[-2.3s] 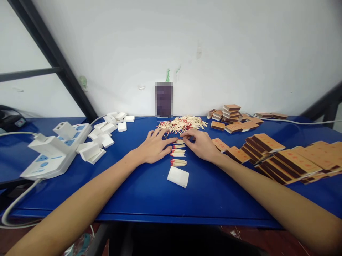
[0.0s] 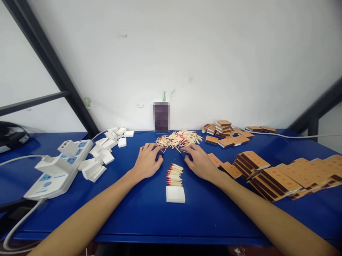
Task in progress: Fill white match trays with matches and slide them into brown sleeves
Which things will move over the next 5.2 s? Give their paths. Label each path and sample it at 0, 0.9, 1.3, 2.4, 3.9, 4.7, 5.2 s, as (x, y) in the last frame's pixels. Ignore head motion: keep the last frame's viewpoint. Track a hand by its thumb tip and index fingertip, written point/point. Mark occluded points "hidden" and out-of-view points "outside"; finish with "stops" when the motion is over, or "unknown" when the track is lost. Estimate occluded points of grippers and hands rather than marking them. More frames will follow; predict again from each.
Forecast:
left hand: (161, 155)/(165, 149) (164, 159)/(169, 153) (164, 159)/(169, 157) (166, 160)/(172, 152) (166, 158)/(172, 156) (170, 157)/(170, 155) (167, 155)/(169, 156)
right hand: (186, 155)/(180, 152) (181, 159)/(176, 158) (184, 158)/(184, 160) (186, 156)/(181, 156) (186, 156)/(182, 155) (172, 157)/(170, 159) (180, 157)/(175, 158)

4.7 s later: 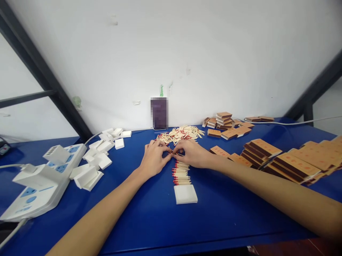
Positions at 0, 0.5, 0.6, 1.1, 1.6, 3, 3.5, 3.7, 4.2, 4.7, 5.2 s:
left hand: (173, 153)/(172, 152) (169, 152)/(171, 154) (168, 152)/(171, 154) (168, 154)/(173, 154) (168, 152)/(172, 152) (169, 154)/(172, 155) (164, 154)/(169, 156) stops
right hand: (175, 154)/(173, 156) (184, 152)/(179, 154) (185, 153)/(180, 155) (191, 153)/(184, 152) (183, 151)/(178, 151) (181, 154)/(180, 155) (182, 151)/(181, 152) (183, 151)/(178, 152) (187, 152)/(182, 155) (185, 152)/(183, 154) (187, 151)/(183, 150)

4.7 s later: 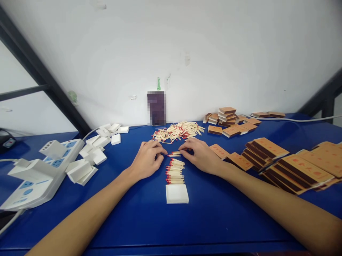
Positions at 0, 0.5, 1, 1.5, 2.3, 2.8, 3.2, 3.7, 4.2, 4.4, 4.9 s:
white match tray: (177, 193) (177, 193) (177, 193) (177, 193) (177, 193) (177, 190) (175, 184) stops
bunch of red-tipped matches: (175, 179) (175, 179) (175, 179) (175, 179) (177, 172) (176, 167) (176, 164) (178, 161) (178, 173) (177, 180) (177, 181)
left hand: (160, 154)/(167, 156) (159, 154)/(167, 155) (161, 155)/(169, 157) (163, 155)/(171, 154) (180, 220)/(180, 193) (176, 204)/(164, 185) (176, 197)/(164, 181) (172, 193)/(160, 180) (172, 192)/(160, 178) (174, 194)/(162, 179) (177, 199)/(171, 176)
right hand: (181, 150)/(179, 152) (184, 150)/(179, 149) (182, 151)/(180, 154) (180, 157)/(175, 159) (177, 190)/(167, 160) (176, 173)/(169, 165) (176, 167)/(171, 165) (176, 164)/(171, 164) (176, 177)/(170, 179) (173, 183)/(169, 189) (179, 168)/(177, 169)

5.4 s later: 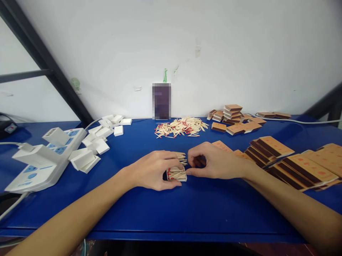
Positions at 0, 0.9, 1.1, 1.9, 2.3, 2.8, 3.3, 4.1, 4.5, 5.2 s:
bunch of red-tipped matches: (181, 159) (181, 159) (181, 159) (181, 159) (181, 159) (181, 159) (181, 159) (181, 157) (180, 167) (177, 172)
left hand: (181, 184)/(181, 173) (182, 183)/(178, 174) (182, 183)/(177, 173) (182, 182)/(175, 175) (183, 185)/(173, 174) (183, 175)/(174, 168) (174, 168)/(170, 162) (176, 182)/(165, 168) (176, 182)/(163, 167) (177, 185)/(166, 168)
right hand: (186, 173)/(197, 171) (182, 172)/(185, 175) (185, 169)/(187, 173) (185, 171)/(188, 172) (182, 173)/(188, 175) (185, 175)/(190, 172) (182, 165)/(174, 153) (181, 157)/(176, 159) (180, 169)/(177, 172) (184, 167)/(178, 165)

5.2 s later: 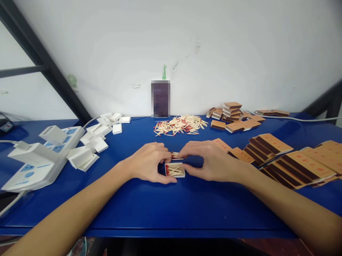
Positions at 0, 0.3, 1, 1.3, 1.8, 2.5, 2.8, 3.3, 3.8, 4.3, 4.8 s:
small bunch of red-tipped matches: (177, 156) (177, 156) (177, 156) (181, 156) (179, 156) (181, 156) (181, 156) (178, 163) (178, 165) stops
left hand: (176, 183)/(165, 166) (176, 182)/(171, 167) (179, 181)/(173, 168) (180, 180)/(178, 172) (175, 179)/(165, 165) (180, 179)/(165, 165) (179, 178)/(165, 164) (179, 179)/(165, 162) (175, 170)/(168, 164) (172, 163)/(171, 163) (178, 175)/(180, 165)
right hand: (183, 165)/(177, 163) (190, 170)/(193, 172) (186, 153)/(189, 158) (180, 157)/(182, 156) (180, 155)/(178, 156) (181, 155)/(178, 156) (181, 155)/(180, 157) (180, 165)/(178, 167) (182, 156)/(178, 156) (183, 153)/(179, 155) (187, 154)/(181, 154)

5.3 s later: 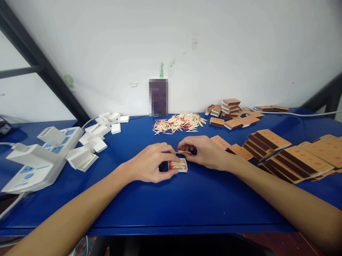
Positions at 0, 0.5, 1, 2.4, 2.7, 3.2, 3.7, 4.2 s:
single matchstick: (183, 152) (184, 153) (185, 151) (182, 151) (181, 157) (177, 160) hidden hidden
left hand: (177, 172)/(180, 166) (177, 165)/(176, 165) (176, 160)/(173, 161) (178, 169)/(176, 163) (178, 164)/(176, 164) (177, 159)/(177, 162) (177, 171)/(177, 161) (179, 170)/(178, 163)
right hand: (185, 152)/(179, 152) (186, 153)/(181, 153) (185, 151)/(181, 150) (186, 151)/(188, 155) (187, 158)/(189, 160) (182, 166)/(183, 169) (188, 159)/(190, 162) (183, 159)/(184, 161)

